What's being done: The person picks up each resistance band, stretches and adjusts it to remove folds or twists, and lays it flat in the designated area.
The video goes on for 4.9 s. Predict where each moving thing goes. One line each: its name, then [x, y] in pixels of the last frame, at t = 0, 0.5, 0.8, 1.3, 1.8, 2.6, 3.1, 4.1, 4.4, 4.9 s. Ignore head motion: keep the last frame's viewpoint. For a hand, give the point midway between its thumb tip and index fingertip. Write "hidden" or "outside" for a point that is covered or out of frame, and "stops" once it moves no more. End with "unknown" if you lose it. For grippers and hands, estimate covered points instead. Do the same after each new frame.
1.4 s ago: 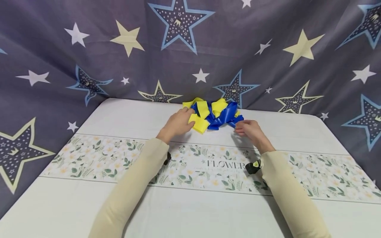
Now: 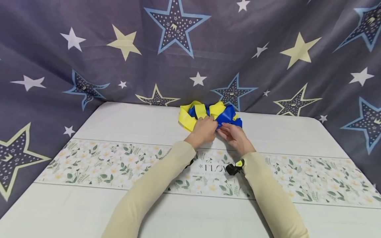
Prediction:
blue resistance band: [225, 117] [223, 120] [222, 121] [221, 123] [221, 123] [220, 127] [218, 132] [206, 140] [200, 143] [186, 147]
left hand: [210, 130] [210, 126] [208, 128] [205, 135] [209, 140] [206, 148] [203, 156] [195, 170] [192, 174] [178, 183]
right hand: [217, 124] [217, 126] [214, 126] [213, 127] [215, 123] [223, 121] [220, 116] [211, 112] [205, 114] [190, 117]

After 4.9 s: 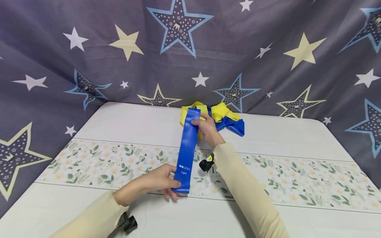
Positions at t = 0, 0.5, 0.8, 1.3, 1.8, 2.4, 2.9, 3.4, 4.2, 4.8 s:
blue resistance band: [188, 148] [179, 151] [174, 155] [169, 162] stops
yellow resistance band: [185, 113] [185, 113] [185, 113] [185, 113] [185, 113] [185, 113] [196, 115] [195, 116] [197, 120] [202, 123]
left hand: [179, 184] [164, 190] [156, 195] [151, 202] [149, 201] [164, 171] [180, 152] [186, 144] [191, 136] [190, 119]
right hand: [191, 118] [184, 120] [178, 123] [174, 130] [180, 126] [198, 122] [201, 127] [203, 132] [207, 138] [209, 140]

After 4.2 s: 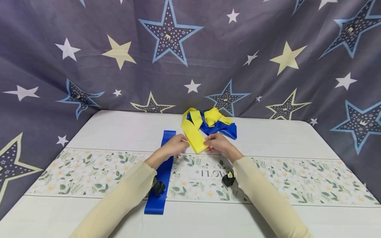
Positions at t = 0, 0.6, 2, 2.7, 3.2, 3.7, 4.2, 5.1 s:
yellow resistance band: [189, 126] [194, 129] [193, 127] [194, 126] [194, 122] [197, 127] [202, 130] [205, 139]
left hand: [185, 141] [184, 124] [186, 119] [192, 111] [193, 108] [192, 121] [195, 135] [194, 162]
right hand: [200, 142] [203, 144] [206, 140] [189, 134] [197, 123] [206, 118] [203, 120] [210, 123]

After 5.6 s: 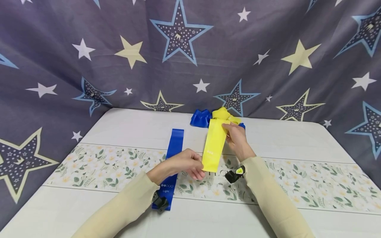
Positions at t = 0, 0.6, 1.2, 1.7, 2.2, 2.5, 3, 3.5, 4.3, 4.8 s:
yellow resistance band: [215, 142] [213, 148] [216, 153] [215, 156] [217, 157] [218, 155] [215, 156] [208, 157] [198, 158] [191, 160]
left hand: [200, 168] [196, 178] [194, 184] [194, 187] [194, 188] [195, 191] [192, 195] [186, 198] [176, 201] [172, 202]
right hand: [220, 122] [220, 124] [225, 125] [225, 126] [228, 121] [229, 119] [224, 117] [220, 118] [208, 118] [199, 119]

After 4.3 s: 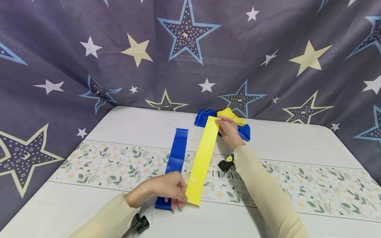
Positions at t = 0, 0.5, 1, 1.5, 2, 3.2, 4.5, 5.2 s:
yellow resistance band: [203, 159] [196, 160] [192, 163] [191, 165] stops
blue resistance band: [243, 132] [243, 132] [243, 132] [243, 132] [243, 132] [243, 132] [235, 127] [230, 129]
left hand: [180, 201] [176, 203] [175, 204] [172, 206] [173, 208] [187, 186] [203, 163] [210, 160]
right hand: [213, 118] [203, 119] [195, 124] [197, 127] [198, 131] [223, 123] [243, 132] [235, 136]

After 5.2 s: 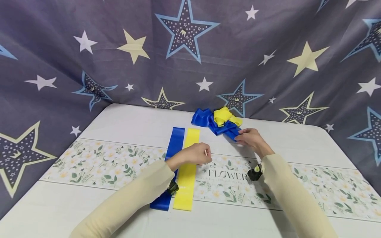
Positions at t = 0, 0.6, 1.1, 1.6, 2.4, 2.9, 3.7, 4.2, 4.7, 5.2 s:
blue resistance band: [229, 130] [226, 134] [224, 136] [224, 140] [224, 141] [223, 142] [225, 141] stops
left hand: [207, 159] [213, 147] [211, 148] [202, 149] [198, 147] [199, 147] [201, 148] [202, 149] [202, 149] [201, 142]
right hand: [232, 136] [222, 144] [218, 143] [227, 138] [230, 131] [229, 135] [232, 125] [232, 132] [231, 139] [231, 129]

